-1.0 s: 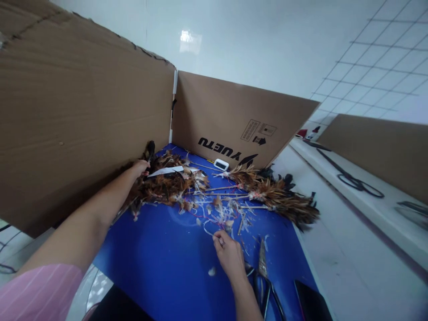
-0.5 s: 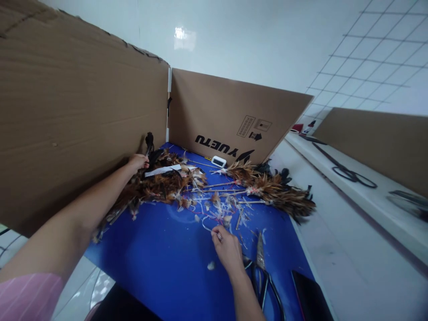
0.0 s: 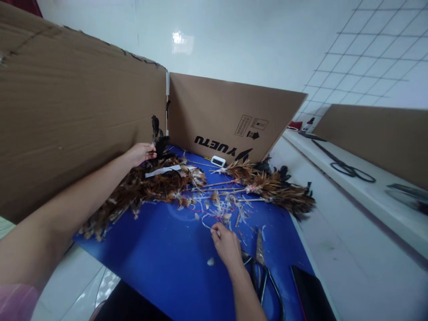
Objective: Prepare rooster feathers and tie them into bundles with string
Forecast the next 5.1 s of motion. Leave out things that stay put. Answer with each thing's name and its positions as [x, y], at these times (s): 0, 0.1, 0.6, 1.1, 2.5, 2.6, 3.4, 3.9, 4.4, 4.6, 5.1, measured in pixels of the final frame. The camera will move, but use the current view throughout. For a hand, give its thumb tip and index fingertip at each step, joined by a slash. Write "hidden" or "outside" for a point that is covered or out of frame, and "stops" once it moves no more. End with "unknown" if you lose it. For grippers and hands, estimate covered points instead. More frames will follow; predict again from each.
small bunch of black feathers: [156, 130] [158, 125] [162, 125] [188, 150] [148, 150] [146, 150] [150, 131] [154, 115] [156, 123] [165, 143] [157, 136]
loose black feathers: [163, 147] [165, 143] [171, 197] stops

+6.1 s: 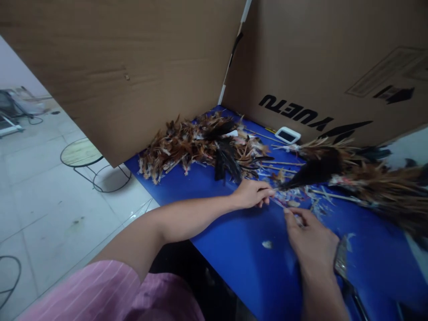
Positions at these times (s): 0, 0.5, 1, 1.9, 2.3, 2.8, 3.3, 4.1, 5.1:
small bunch of black feathers: [313, 172] [335, 202] [339, 196] [333, 194] [316, 181] [326, 200] [326, 199] [328, 200] [327, 204]
white string: [281, 204] [280, 218] [285, 216] [284, 207] [288, 200] [280, 203] [281, 206] [282, 209] [278, 207]
left hand: [274, 193]/[272, 200] [282, 210]/[277, 217] [285, 209]/[285, 218] [287, 212]/[278, 211] [286, 201]/[278, 197] [291, 214]/[280, 208] [289, 213]/[279, 210] [291, 213]/[280, 211] [285, 208]/[278, 211]
right hand: [287, 211]/[288, 211] [283, 206]/[286, 213] [287, 204]/[288, 212] [289, 204]/[285, 209] [298, 200]/[295, 197] [284, 198]/[280, 198] [287, 200]/[282, 207] [289, 202]/[284, 205] [287, 201]/[281, 212]

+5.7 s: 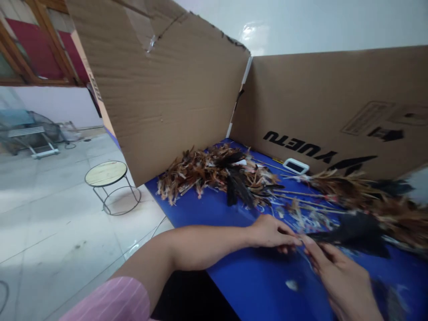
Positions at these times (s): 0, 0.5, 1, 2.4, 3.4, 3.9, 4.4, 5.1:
small bunch of black feathers: [351, 234] [347, 229] [318, 194] [331, 208] [356, 211] [337, 205] [364, 226] [365, 243]
white string: [303, 251] [303, 246] [314, 230] [301, 232] [314, 229] [294, 229] [304, 232] [311, 234]
left hand: [305, 246]/[303, 245] [310, 243]/[301, 247] [299, 219]/[296, 222] [299, 224]/[293, 228] [301, 218]/[294, 224] [294, 214]/[290, 220] [309, 229]/[301, 232] [302, 234]/[300, 240]

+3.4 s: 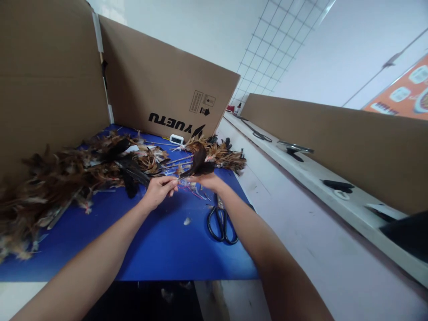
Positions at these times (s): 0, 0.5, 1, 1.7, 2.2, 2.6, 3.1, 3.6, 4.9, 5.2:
small bunch of black feathers: [198, 163] [192, 163] [202, 169] [205, 178] [206, 183] [188, 159] [191, 165] [196, 169] [198, 178] [195, 186]
white string: [187, 184] [178, 191] [183, 189] [186, 188] [192, 183] [182, 181] [177, 185] [181, 188] [190, 189] [185, 190]
left hand: [179, 181]/[178, 187] [176, 180]/[176, 185] [184, 186]/[182, 190] [183, 190]/[183, 195] [186, 192]/[183, 198] [178, 180]/[178, 180] [179, 182]/[178, 182] [181, 185]/[180, 184] [184, 191]/[182, 195] [180, 190]/[176, 196]

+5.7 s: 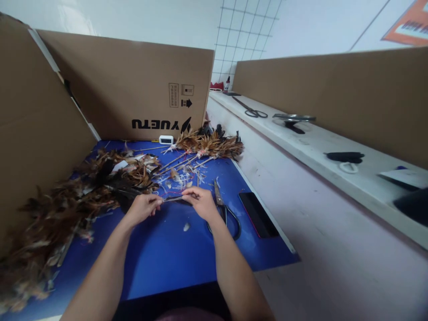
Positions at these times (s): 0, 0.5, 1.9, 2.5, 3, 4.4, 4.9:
small bunch of black feathers: [181, 198] [175, 184] [151, 166] [148, 166] [172, 174] [184, 182] [186, 183]
white string: [173, 199] [168, 195] [159, 209] [165, 209] [166, 209] [168, 196] [171, 198]
left hand: [164, 202]/[162, 207] [158, 194]/[158, 201] [141, 183]/[142, 184] [141, 183]/[143, 185] [159, 190]/[161, 192] [167, 195]/[167, 192] [169, 198]/[170, 193]
right hand: [184, 196]/[181, 195] [183, 196]/[178, 195] [168, 193]/[168, 191] [171, 184]/[170, 185] [172, 189]/[172, 189] [168, 192]/[171, 198] [170, 192]/[174, 197]

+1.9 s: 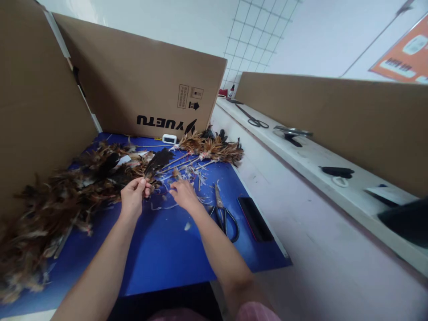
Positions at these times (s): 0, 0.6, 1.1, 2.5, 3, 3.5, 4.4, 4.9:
small bunch of black feathers: [158, 163] [155, 163] [178, 173] [189, 182] [190, 183] [190, 185] [184, 189] [185, 188]
white string: [163, 207] [168, 207] [170, 207] [173, 195] [175, 197] stops
left hand: [148, 180]/[148, 181] [148, 179]/[148, 181] [166, 188]/[165, 190] [172, 193]/[171, 190] [174, 197]/[174, 192] [176, 198]/[174, 197] [175, 201]/[174, 202] [175, 202]/[175, 202]
right hand: [171, 192]/[170, 189] [175, 183]/[174, 184] [177, 188]/[177, 188] [173, 190]/[175, 196] [174, 191]/[178, 196] [175, 195]/[179, 199] [177, 202]/[175, 203] [177, 200]/[173, 198]

